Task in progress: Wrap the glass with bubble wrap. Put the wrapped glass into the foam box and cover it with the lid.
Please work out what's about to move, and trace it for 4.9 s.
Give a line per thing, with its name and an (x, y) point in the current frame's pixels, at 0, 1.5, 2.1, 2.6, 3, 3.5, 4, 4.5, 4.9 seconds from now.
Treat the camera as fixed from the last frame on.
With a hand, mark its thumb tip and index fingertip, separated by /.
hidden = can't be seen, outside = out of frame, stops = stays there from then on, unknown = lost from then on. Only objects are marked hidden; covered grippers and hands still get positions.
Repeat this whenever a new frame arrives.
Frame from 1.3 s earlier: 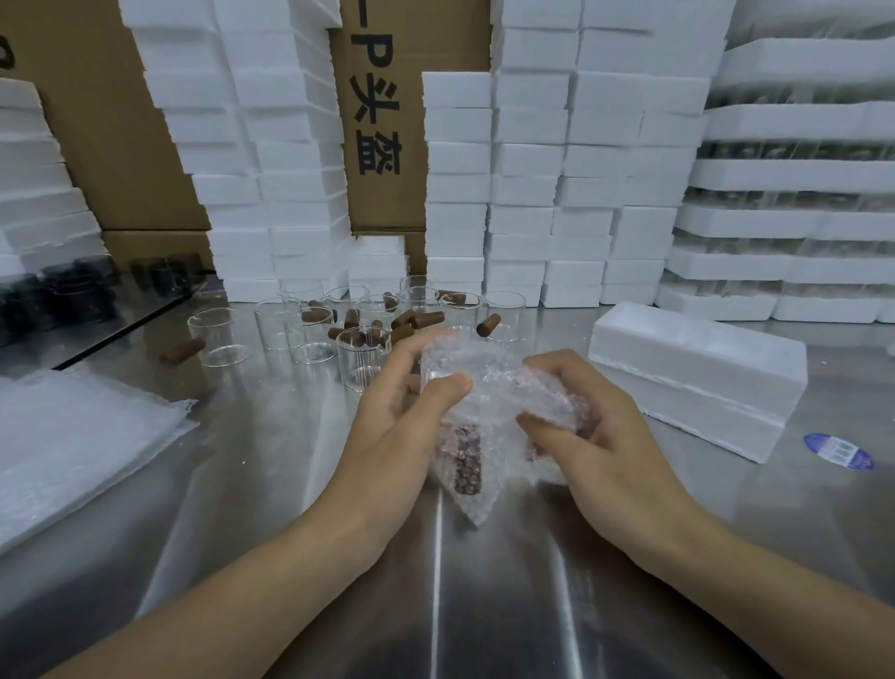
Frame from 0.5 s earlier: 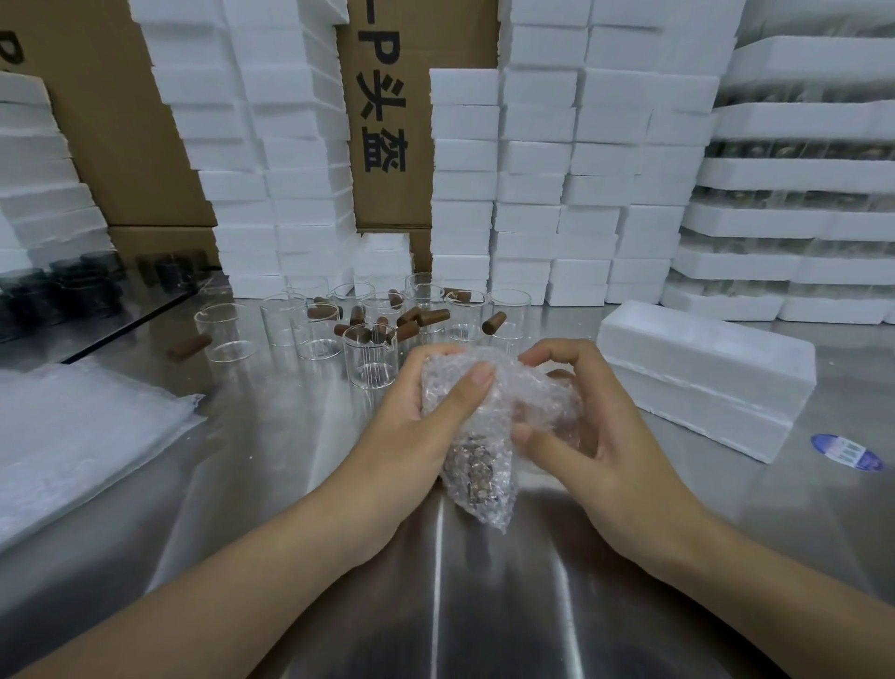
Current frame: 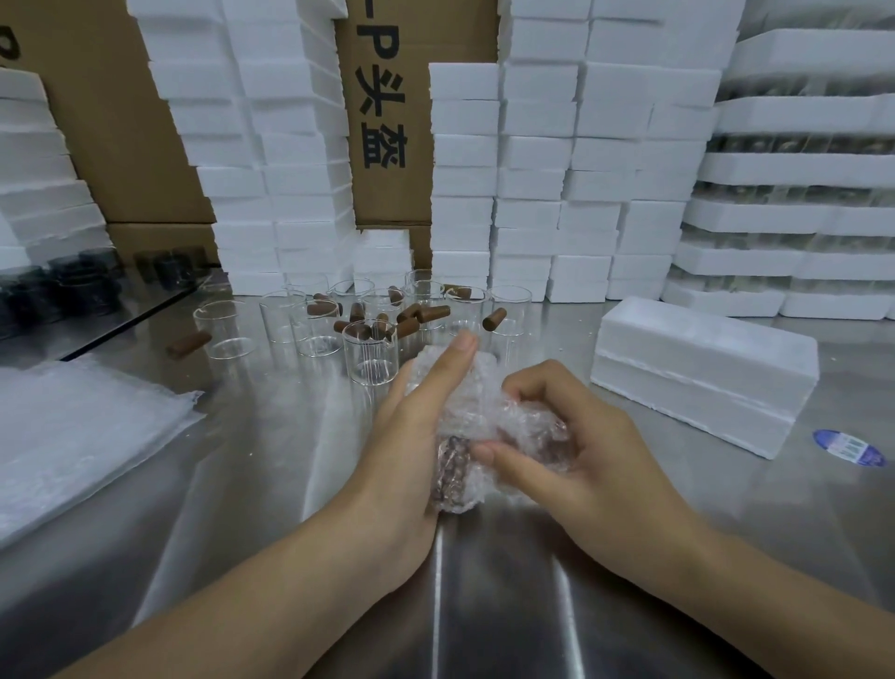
bubble-wrapped glass cup: (478, 426) (476, 428) (469, 426) (456, 428) (460, 430) (479, 384) (432, 363) (406, 331) (458, 361)
white foam box base: (708, 351) (708, 351) (708, 351) (708, 351) (708, 351) (708, 351) (711, 329) (552, 357) (511, 425)
left hand: (483, 342)/(486, 355) (494, 348)/(504, 369) (475, 338)/(505, 377) (471, 337)/(507, 388) (474, 340)/(503, 403) (492, 369)/(466, 337) (455, 351)/(434, 335) (423, 318)/(396, 308) (483, 367)/(461, 338)
right hand: (478, 443)/(502, 406) (494, 423)/(513, 403) (476, 449)/(517, 396) (477, 438)/(463, 414) (475, 448)/(461, 449) (565, 367)/(570, 341) (602, 376)/(598, 333) (534, 414)/(518, 369) (509, 445)/(492, 438)

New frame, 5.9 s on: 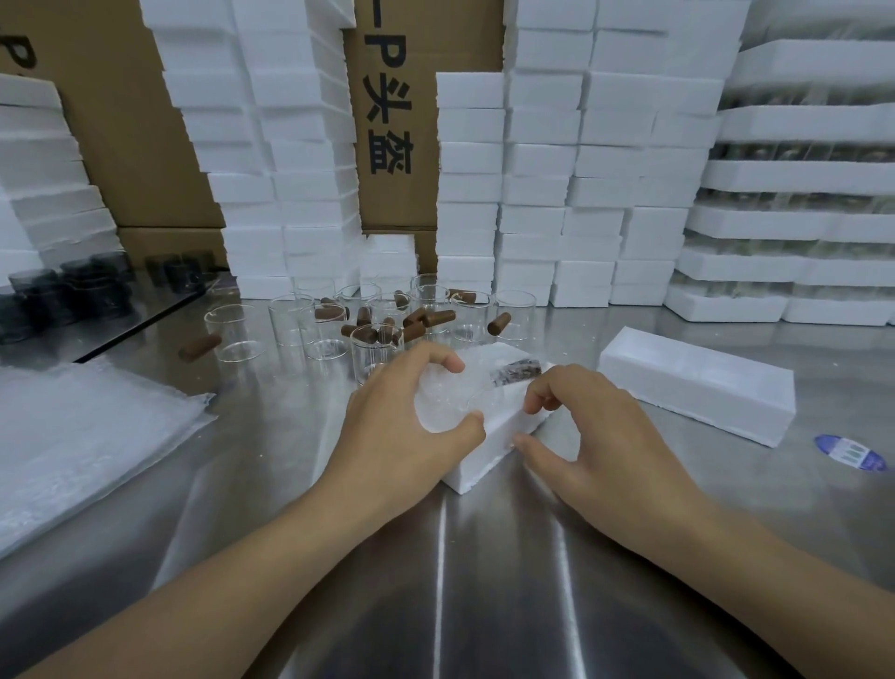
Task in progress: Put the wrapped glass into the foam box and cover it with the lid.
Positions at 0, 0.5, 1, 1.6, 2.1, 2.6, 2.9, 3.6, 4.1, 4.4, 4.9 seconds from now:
bubble-wrapped glass cup: (468, 388) (472, 387) (474, 396) (478, 405) (478, 404) (480, 403) stops
white foam box base: (489, 424) (491, 422) (502, 425) (508, 442) (506, 442) (510, 440) (513, 438) stops
white foam box lid: (698, 385) (698, 385) (698, 385) (698, 385) (698, 385) (716, 388) (701, 370) (649, 337) (673, 339) (689, 339) (684, 336)
left hand: (477, 416)/(464, 371) (486, 414)/(468, 354) (473, 421)/(471, 352) (496, 420)/(476, 367) (485, 406)/(480, 367) (482, 403)/(480, 366) (478, 403)/(478, 365) (484, 405)/(482, 365) (481, 404)/(480, 364) (483, 406)/(478, 363) (497, 471)/(484, 364)
right hand: (522, 441)/(532, 413) (523, 440)/(519, 379) (530, 431)/(531, 379) (529, 413)/(529, 410) (526, 414)/(524, 422) (589, 381)/(590, 349) (594, 385)/(593, 367) (606, 392)/(579, 389) (582, 388)/(606, 374) (595, 374)/(614, 386) (595, 374)/(624, 388)

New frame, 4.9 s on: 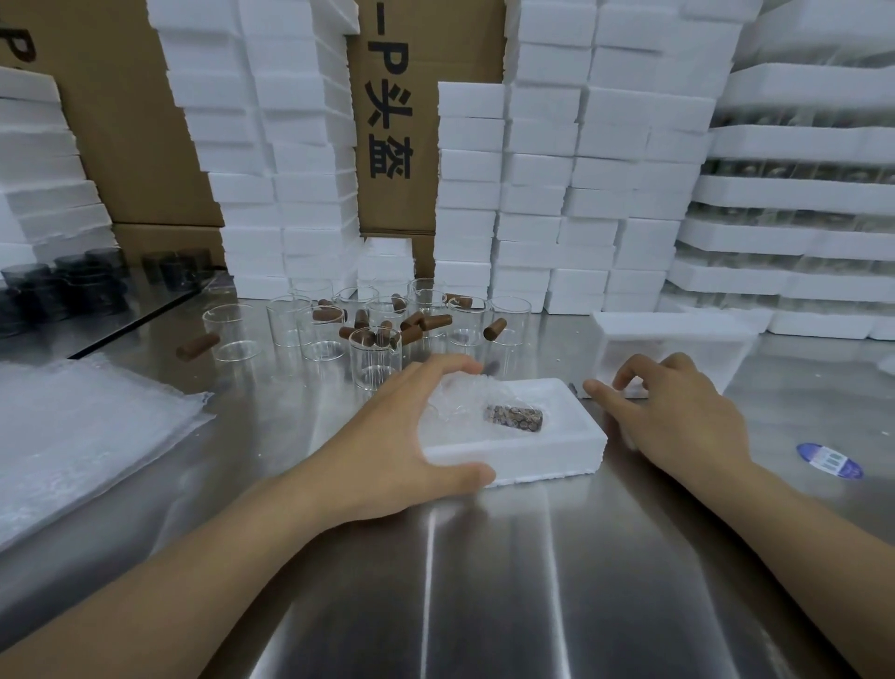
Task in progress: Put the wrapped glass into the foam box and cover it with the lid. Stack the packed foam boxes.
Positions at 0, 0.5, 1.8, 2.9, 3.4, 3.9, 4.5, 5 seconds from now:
white foam box base: (513, 437) (510, 433) (512, 428) (515, 451) (521, 454) (527, 448) (535, 443) (542, 225)
white foam box lid: (674, 346) (668, 348) (642, 225) (525, 376) (527, 383) (528, 378) (541, 377) (568, 130)
left hand: (493, 473)/(481, 368) (489, 474)/(476, 358) (499, 471)/(452, 321) (474, 416)/(439, 320) (461, 428)/(451, 339) (480, 439)/(455, 341) (486, 454)/(463, 347) (494, 255)/(440, 168)
right hand: (588, 380)/(615, 395) (582, 380)/(605, 389) (695, 292)/(703, 295) (618, 357)/(611, 390) (615, 376)/(588, 342) (621, 371)/(591, 339) (617, 375)/(614, 326) (689, 343)/(678, 334)

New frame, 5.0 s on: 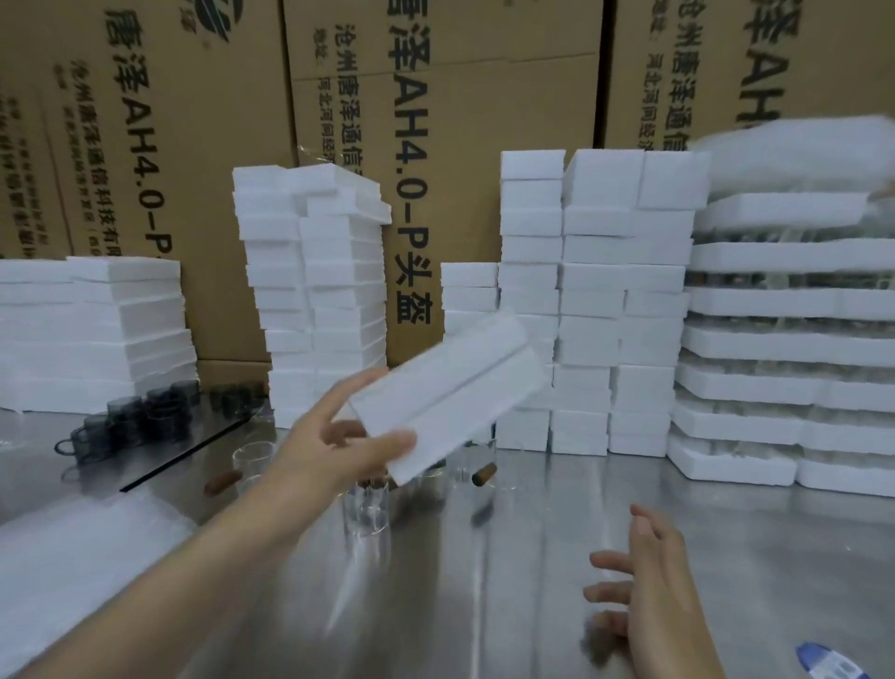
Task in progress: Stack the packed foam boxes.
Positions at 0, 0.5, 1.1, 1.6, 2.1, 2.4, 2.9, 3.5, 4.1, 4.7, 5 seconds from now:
white foam box base: (467, 414) hidden hidden hidden hidden hidden (468, 251) stops
white foam box lid: (442, 375) hidden hidden hidden hidden hidden (469, 225) stops
white molded foam box half: (409, 385) (409, 385) (409, 385) (409, 385) (409, 385) (409, 385) (409, 385) hidden hidden (379, 334) (421, 393)
white molded foam box half: (406, 408) (406, 408) (406, 408) (406, 408) (406, 408) (406, 408) (406, 408) hidden hidden (411, 351) (468, 415)

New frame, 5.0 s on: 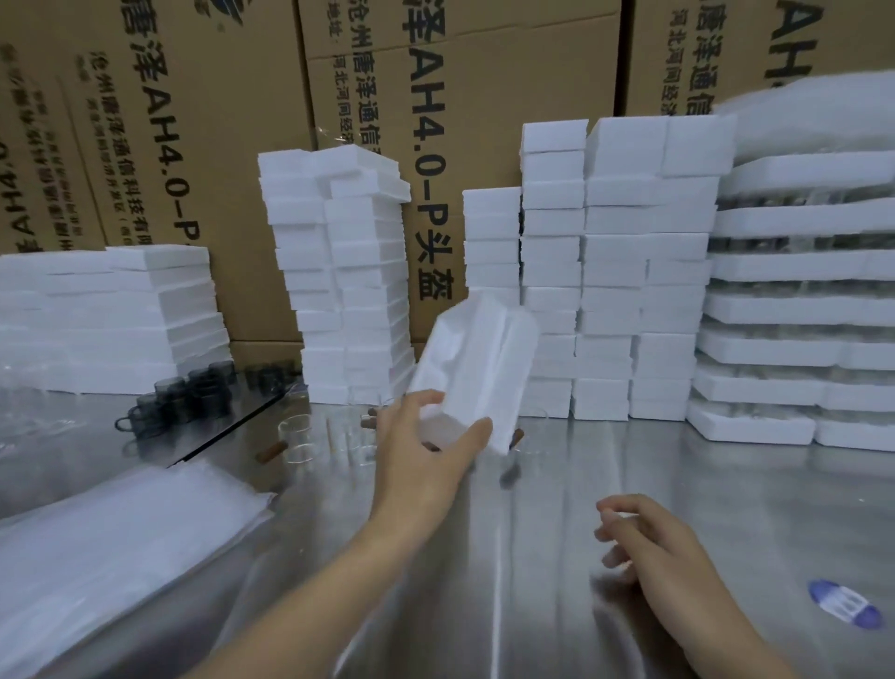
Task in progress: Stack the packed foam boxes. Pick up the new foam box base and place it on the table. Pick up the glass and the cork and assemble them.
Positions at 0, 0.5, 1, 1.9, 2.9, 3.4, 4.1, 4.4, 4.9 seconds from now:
white molded foam box half: (459, 364) (573, 511) (574, 498) (579, 495) (579, 565) (584, 576) (590, 544) stops
white molded foam box half: (508, 381) (587, 595) (574, 573) (576, 571) (576, 492) stops
glass cup with brown wooden handle: (405, 468) (405, 468) (405, 468) (405, 468) (405, 468) (404, 470) (437, 479) (491, 469) (515, 482)
left hand: (488, 422)/(448, 394) (514, 589)/(528, 486) (533, 553)/(500, 453) (510, 540)/(497, 458) (461, 532)/(498, 473) (417, 468)/(410, 446) (469, 498)/(442, 458) (500, 499)/(480, 418) (502, 513)/(503, 430)
right hand: (604, 518)/(594, 517) (687, 481)/(673, 486) (665, 475)/(663, 455) (643, 494)/(646, 496) (601, 578)/(643, 560) (604, 589)/(620, 546) (618, 536)/(630, 519) (584, 526)/(584, 447) (588, 504)/(582, 454)

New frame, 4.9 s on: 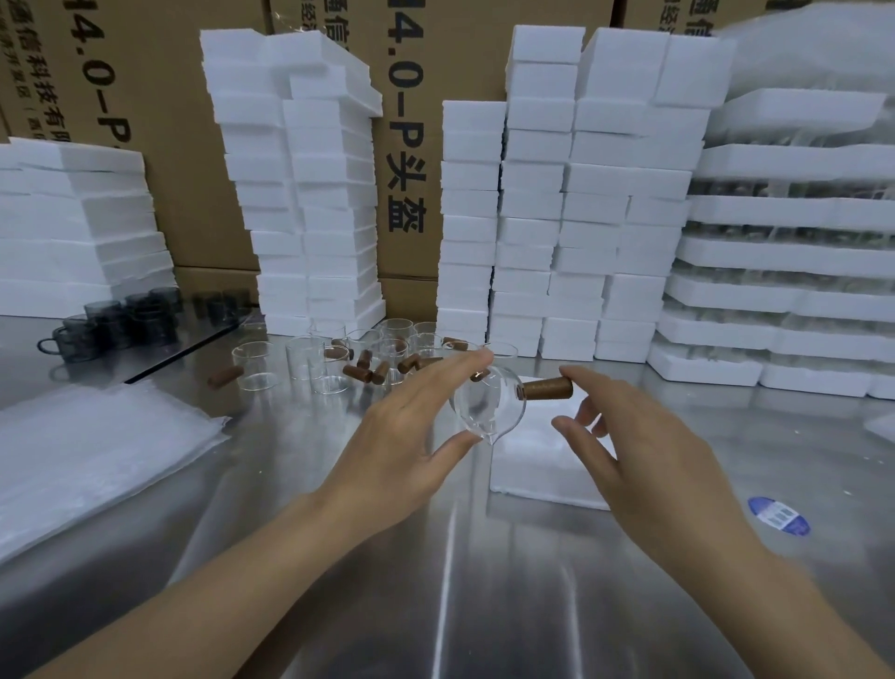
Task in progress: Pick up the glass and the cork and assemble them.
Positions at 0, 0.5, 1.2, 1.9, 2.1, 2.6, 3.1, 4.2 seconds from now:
glass cup with brown wooden handle: (489, 400) (500, 358) (507, 356) (505, 358) (507, 362) (507, 367) (505, 368) (507, 375)
left hand: (473, 433)/(480, 348) (488, 406)/(473, 313) (486, 401)/(470, 305) (489, 406)/(472, 310) (492, 409)/(471, 312) (495, 415)/(474, 319) (491, 418)/(472, 322) (462, 375)/(475, 351)
right hand: (562, 421)/(560, 374) (598, 376)/(600, 351) (600, 380)/(601, 349) (600, 381)/(599, 351) (600, 382)/(599, 352) (591, 388)/(588, 359) (588, 388)/(586, 362) (577, 379)/(557, 418)

